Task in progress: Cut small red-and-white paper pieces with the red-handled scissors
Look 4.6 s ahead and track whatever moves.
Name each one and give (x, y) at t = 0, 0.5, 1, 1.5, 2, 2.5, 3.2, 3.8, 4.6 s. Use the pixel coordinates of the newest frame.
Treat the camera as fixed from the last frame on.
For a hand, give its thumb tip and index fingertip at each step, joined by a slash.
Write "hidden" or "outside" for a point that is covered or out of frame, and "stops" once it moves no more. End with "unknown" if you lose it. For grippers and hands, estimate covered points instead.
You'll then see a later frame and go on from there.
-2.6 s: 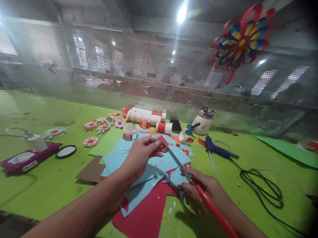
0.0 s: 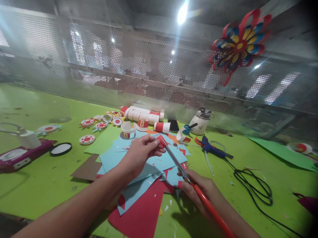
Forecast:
red-handled scissors: (188, 179) (188, 179) (189, 181) (188, 181) (187, 181) (186, 181) (180, 178) (190, 172) (189, 180)
small red-and-white paper piece: (160, 140) (160, 141) (162, 141) (161, 140) (161, 142) (162, 143) (159, 152) (155, 142) (155, 138)
left hand: (163, 141)/(160, 145) (163, 141)/(160, 145) (163, 142)/(160, 145) (163, 142)/(160, 146) (163, 143)/(159, 146) (163, 145)/(160, 147) (158, 154)/(156, 152) (155, 140)/(154, 142) (156, 135)/(155, 138)
right hand: (181, 182)/(176, 179) (180, 182)/(176, 180) (179, 184)/(178, 182) (179, 185)/(177, 182) (178, 184)/(177, 184) (178, 183)/(176, 185) (172, 181)/(182, 192) (183, 176)/(183, 180) (185, 184)/(179, 188)

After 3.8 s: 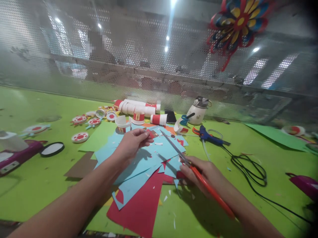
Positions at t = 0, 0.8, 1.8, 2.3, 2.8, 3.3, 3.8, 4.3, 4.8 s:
red-handled scissors: (188, 163) (187, 171) (192, 160) (192, 163) (197, 156) (203, 152) (192, 155) (189, 162) (186, 171)
small red-and-white paper piece: (151, 136) (150, 131) (157, 141) (176, 169) (178, 166) (180, 160) (179, 174) (158, 140) (153, 132)
left hand: (151, 133)/(150, 135) (150, 128)/(150, 131) (161, 138)/(157, 141) (175, 170)/(178, 172) (168, 164)/(175, 165) (175, 157)/(176, 162) (183, 176)/(180, 181) (160, 138)/(160, 142) (154, 132)/(150, 133)
right hand: (181, 167)/(181, 170) (183, 175)/(177, 179) (188, 162)/(183, 164) (181, 172)/(178, 160) (187, 167)/(185, 156) (188, 162)/(188, 151) (183, 169)/(180, 156) (184, 165)/(179, 167) (179, 174)/(173, 174)

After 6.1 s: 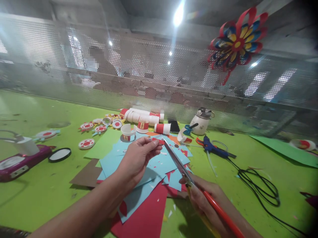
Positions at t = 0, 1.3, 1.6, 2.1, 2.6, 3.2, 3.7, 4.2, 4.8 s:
red-handled scissors: (192, 184) (192, 184) (191, 183) (197, 184) (199, 189) (198, 191) (197, 195) (198, 198) (199, 199)
small red-and-white paper piece: (159, 141) (158, 142) (158, 142) (157, 140) (156, 144) (155, 151) (154, 155) (154, 156) (154, 159)
left hand: (160, 141)/(157, 143) (160, 141)/(157, 144) (160, 140)/(156, 144) (157, 139)/(153, 141) (156, 141)/(152, 141) (156, 148)/(154, 148) (155, 153)/(154, 152) stops
right hand: (189, 184)/(181, 190) (186, 186)/(179, 187) (186, 186)/(179, 189) (194, 189)/(185, 190) (208, 198)/(186, 195) (205, 203)/(185, 198) (203, 211)/(184, 205) (206, 218)/(188, 209) (206, 219)/(196, 219)

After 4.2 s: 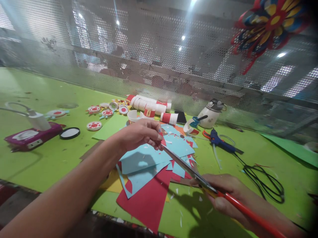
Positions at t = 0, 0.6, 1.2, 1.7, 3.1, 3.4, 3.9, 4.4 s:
red-handled scissors: (205, 185) (206, 187) (206, 186) hidden (202, 174) (201, 173) stops
small red-and-white paper piece: (162, 141) (162, 144) (163, 144) (162, 144) (167, 126) stops
left hand: (163, 140)/(162, 137) (164, 141)/(162, 137) (163, 141)/(161, 136) (164, 141)/(162, 138) (167, 124)/(162, 127) stops
right hand: (214, 205)/(193, 194) (214, 206)/(200, 204) (213, 206)/(200, 205) unknown

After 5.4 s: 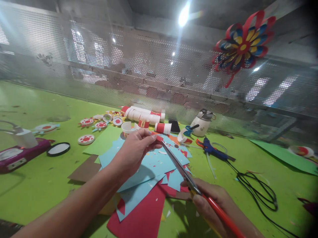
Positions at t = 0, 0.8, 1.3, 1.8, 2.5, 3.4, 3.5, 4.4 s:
small red-and-white paper piece: (158, 138) (158, 138) (158, 138) (158, 143) (157, 145) (159, 144) (159, 144) (156, 139)
right hand: (193, 194)/(183, 193) (190, 195)/(186, 202) (194, 194)/(184, 196) (199, 201)/(183, 199) (199, 203)/(184, 201) (193, 200)/(193, 207) (193, 201)/(194, 208) (193, 196)/(194, 204)

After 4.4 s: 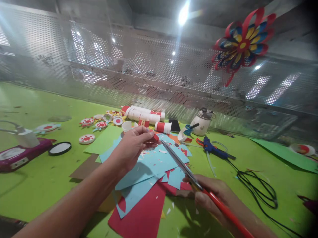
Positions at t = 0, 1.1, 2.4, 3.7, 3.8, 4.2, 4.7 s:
right hand: (193, 193)/(193, 202) (189, 191)/(187, 201) (188, 192)/(185, 197) (189, 191)/(184, 197) (189, 191)/(188, 200) (189, 192)/(187, 201) (195, 193)/(183, 192)

